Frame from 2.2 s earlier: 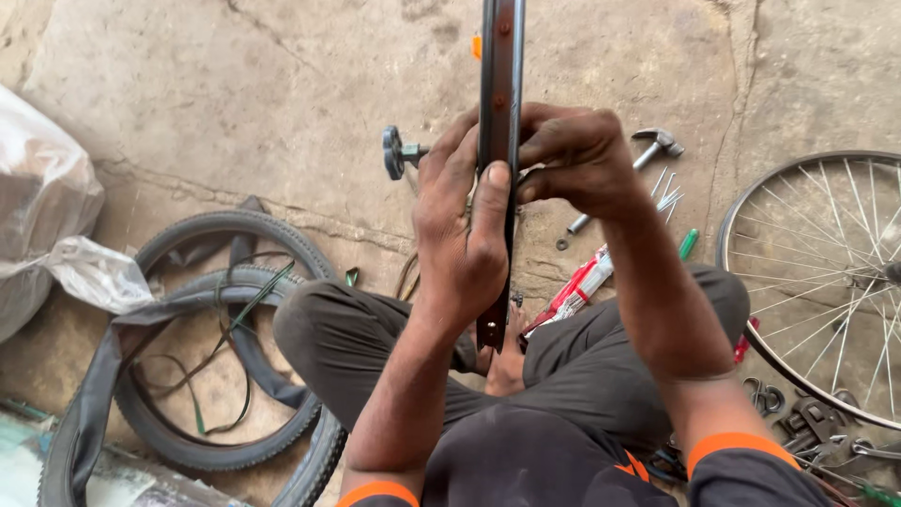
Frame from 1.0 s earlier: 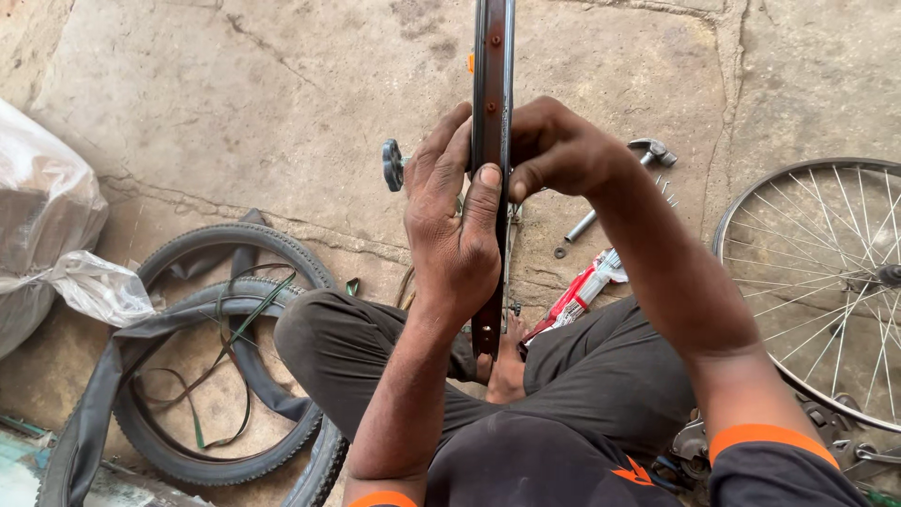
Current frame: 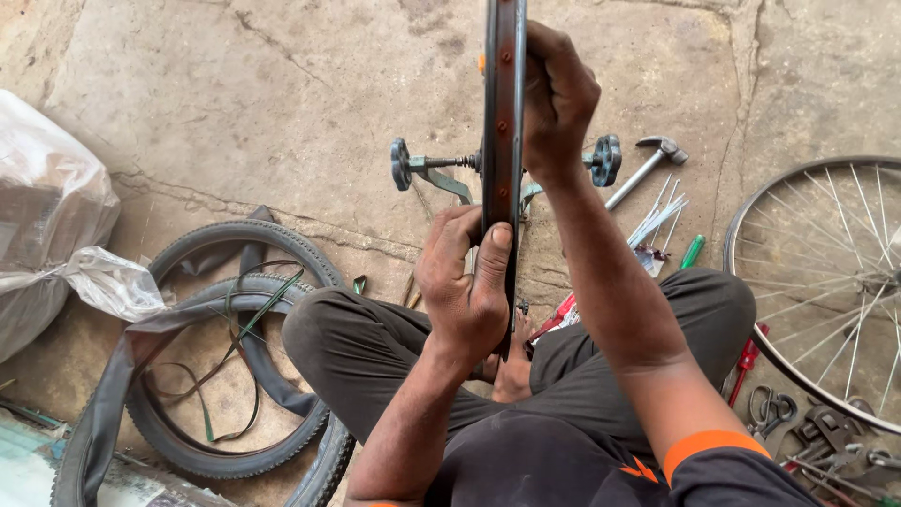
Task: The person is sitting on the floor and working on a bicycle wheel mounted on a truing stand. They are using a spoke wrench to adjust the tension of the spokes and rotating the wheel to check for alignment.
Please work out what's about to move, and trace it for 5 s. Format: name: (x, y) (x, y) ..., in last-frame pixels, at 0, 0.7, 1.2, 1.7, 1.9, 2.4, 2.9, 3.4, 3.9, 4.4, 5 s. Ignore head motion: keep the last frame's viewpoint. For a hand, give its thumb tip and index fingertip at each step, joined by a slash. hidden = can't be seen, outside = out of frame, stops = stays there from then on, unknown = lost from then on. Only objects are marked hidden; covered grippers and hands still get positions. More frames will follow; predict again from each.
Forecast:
rusty bicycle wheel with orange reflector: (503, 162) (498, 163) (500, 164) (492, 164) (502, 168) (512, 164) (510, 166) (514, 165) (509, 169) (506, 172) (510, 178)
left hand: (503, 229)/(500, 216) (497, 216)/(473, 173) (498, 210)/(488, 164) (490, 201)/(485, 154) (500, 201)/(483, 144) (511, 207)/(491, 150) (510, 220)/(497, 164) (515, 230)/(501, 177) (509, 225)/(493, 171) (506, 226)/(493, 177) (511, 218)/(499, 180)
right hand: (522, 51)/(511, 38) (533, 178)/(502, 166) (482, 200)/(514, 210) (532, 218)/(498, 164) (536, 225)/(496, 158) (487, 180)/(501, 162) (530, 244)/(497, 184) (499, 239)/(517, 226) (488, 226)/(498, 200) (512, 231)/(510, 198) (529, 217)/(516, 187)

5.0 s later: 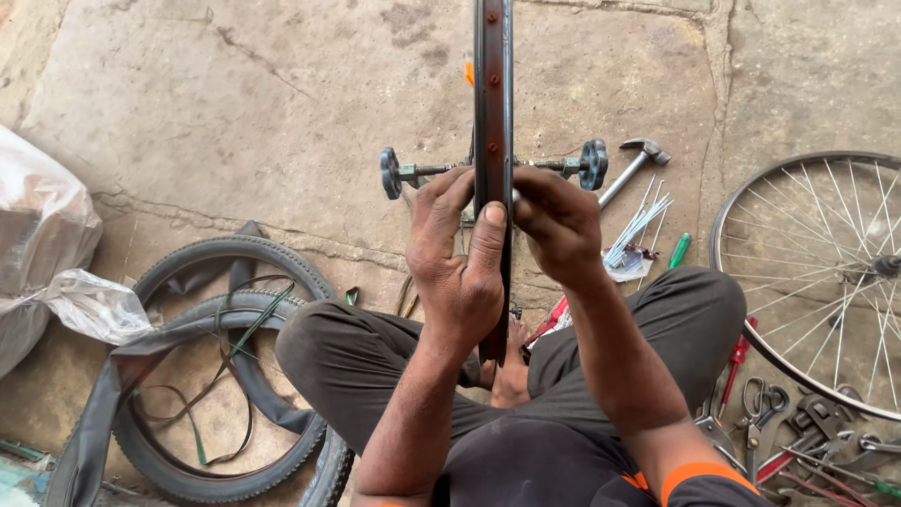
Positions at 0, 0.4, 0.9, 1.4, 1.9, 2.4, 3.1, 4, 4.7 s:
rusty bicycle wheel with orange reflector: (493, 168) (495, 161) (495, 156) (476, 158) (492, 149) (507, 160) (485, 186) stops
small round metal spoke wrench: hidden hidden hidden (504, 214) (525, 188) (543, 164) (528, 227) (512, 234) (510, 234)
left hand: (495, 207)/(482, 170) (496, 206)/(481, 175) (498, 212)/(486, 182) (479, 214)/(467, 184) (496, 211)/(479, 177) (502, 29)/outside (446, 266)/(453, 271) (462, 309)/(460, 292) (487, 335)/(485, 318)
right hand: (513, 206)/(499, 177) (508, 220)/(483, 185) (466, 207)/(504, 206) (524, 230)/(470, 199) (486, 192)/(503, 182) (551, 184)/(545, 167) (527, 223)/(525, 213) (503, 241)/(507, 237) (501, 240)/(507, 237)

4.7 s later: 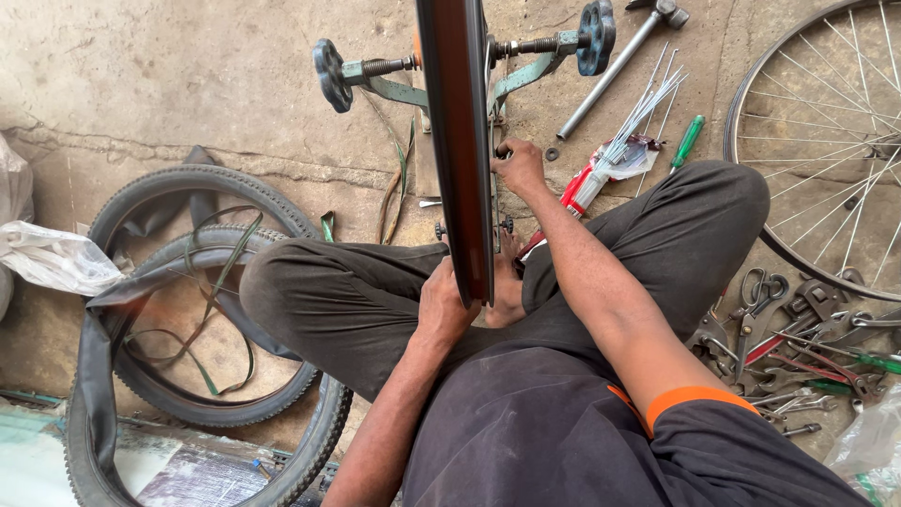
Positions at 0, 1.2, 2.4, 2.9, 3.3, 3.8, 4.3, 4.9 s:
rusty bicycle wheel with orange reflector: (459, 110) (458, 109) (453, 107) (456, 109) (452, 109) (437, 115) (420, 112) (418, 113)
small round metal spoke wrench: (500, 154) (500, 153) (500, 151) (502, 151) (504, 151) (504, 150) (476, 210) (471, 208)
left hand: (477, 282)/(474, 265) (479, 282)/(473, 263) (459, 310)/(443, 277) (477, 282)/(465, 268) (479, 290)/(480, 273) (459, 258)/(456, 252) (450, 163)/(462, 168) (465, 201)/(459, 205)
right hand: (489, 162)/(496, 157) (485, 163)/(497, 157) (482, 165)/(495, 155) (485, 164)/(497, 155) (486, 164)/(498, 156) (502, 146)/(502, 135) (481, 208)/(475, 198) (476, 216)/(467, 211)

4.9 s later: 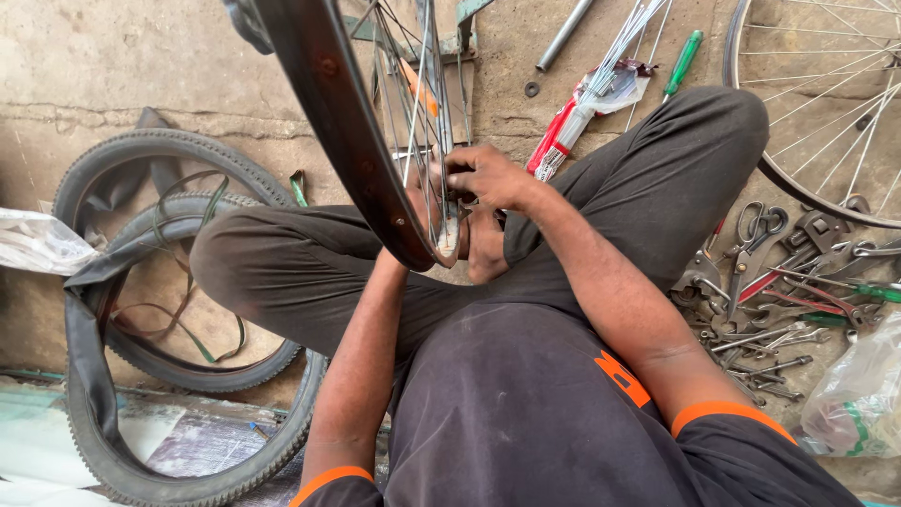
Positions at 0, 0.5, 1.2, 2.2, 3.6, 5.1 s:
rusty bicycle wheel with orange reflector: (373, 70) (378, 69) (363, 68) (369, 64) (392, 28) (381, 59)
small round metal spoke wrench: (442, 175) (462, 157) (443, 180) (446, 166) hidden (451, 183)
left hand: (436, 167)/(432, 171) (467, 184)/(439, 157) (451, 188)/(451, 181) (427, 143)/(433, 138) (423, 232)/(450, 202) (438, 181)/(430, 173)
right hand: (448, 184)/(439, 178) (449, 144)/(451, 141) (454, 191)/(443, 175) (453, 171)/(452, 153) (442, 160)/(438, 161) (427, 191)/(468, 183)

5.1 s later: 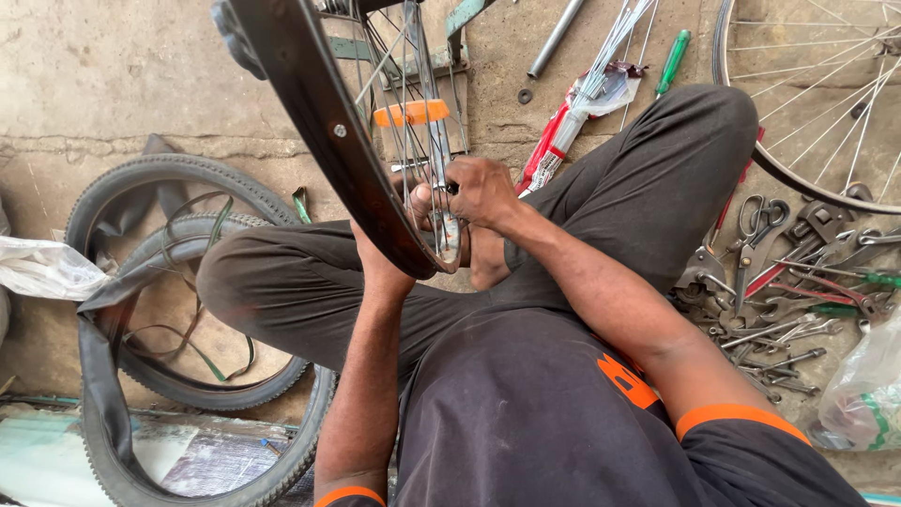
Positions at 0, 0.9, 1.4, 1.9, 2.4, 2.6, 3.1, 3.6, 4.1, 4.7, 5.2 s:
rusty bicycle wheel with orange reflector: (363, 73) (356, 71) (352, 67) (352, 71) (349, 76) (353, 82) (363, 89) (368, 70) (358, 89) (353, 29) (379, 21)
small round metal spoke wrench: (445, 189) (439, 243) (435, 219) (435, 210) (436, 194) (458, 168) (438, 193) (443, 207) (442, 173) (440, 196) hidden
left hand: (426, 189)/(419, 181) (381, 150)/(373, 151) (401, 181)/(393, 165) (399, 173)/(401, 185) (407, 176)/(404, 195) (421, 193)/(418, 202) (416, 189)/(429, 182) (439, 203)/(430, 174) (442, 203)/(439, 175) (412, 267)/(443, 239) (459, 234)/(445, 225)
right hand: (421, 198)/(462, 188) (445, 241)/(412, 218) (439, 235)/(420, 202) (418, 225)/(419, 201) (428, 206)/(428, 188) (459, 167)/(455, 155) (437, 192)/(435, 181) (448, 208)/(444, 195) (441, 161)/(437, 155) (437, 197)/(438, 202) (449, 189)/(444, 176)

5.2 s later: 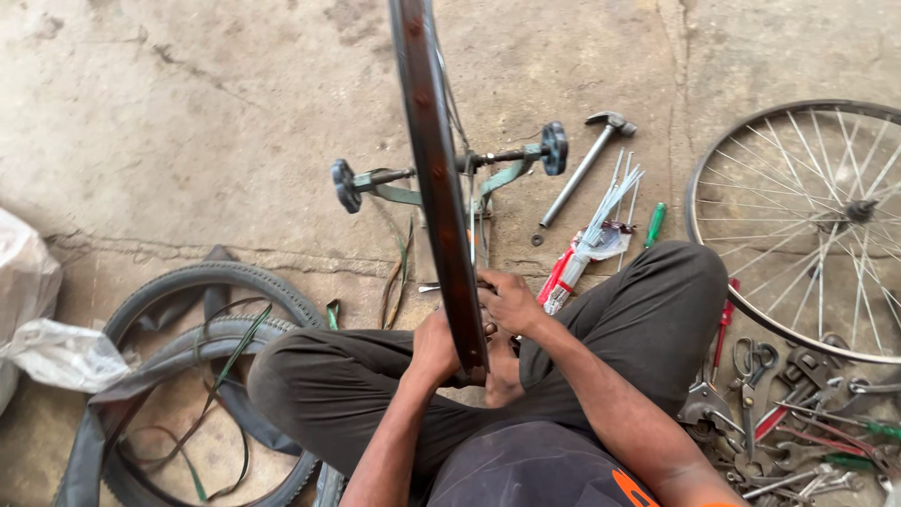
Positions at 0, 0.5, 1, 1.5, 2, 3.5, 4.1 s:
rusty bicycle wheel with orange reflector: (442, 169) (432, 173) (443, 168) (436, 168) (423, 166) (437, 170) (418, 174)
small round metal spoke wrench: hidden hidden hidden hidden (471, 303) hidden (475, 326)
left hand: (487, 329)/(474, 321) (484, 323)/(475, 321) (473, 337)/(485, 327) (476, 317)/(470, 314) (450, 346)/(478, 330) (461, 320)/(456, 309) (473, 337)/(477, 331)
right hand: (478, 292)/(474, 282) (483, 330)/(472, 320) (484, 300)/(479, 292) (484, 332)/(471, 320) (478, 304)/(467, 290) (480, 341)/(458, 329) (471, 326)/(459, 319)

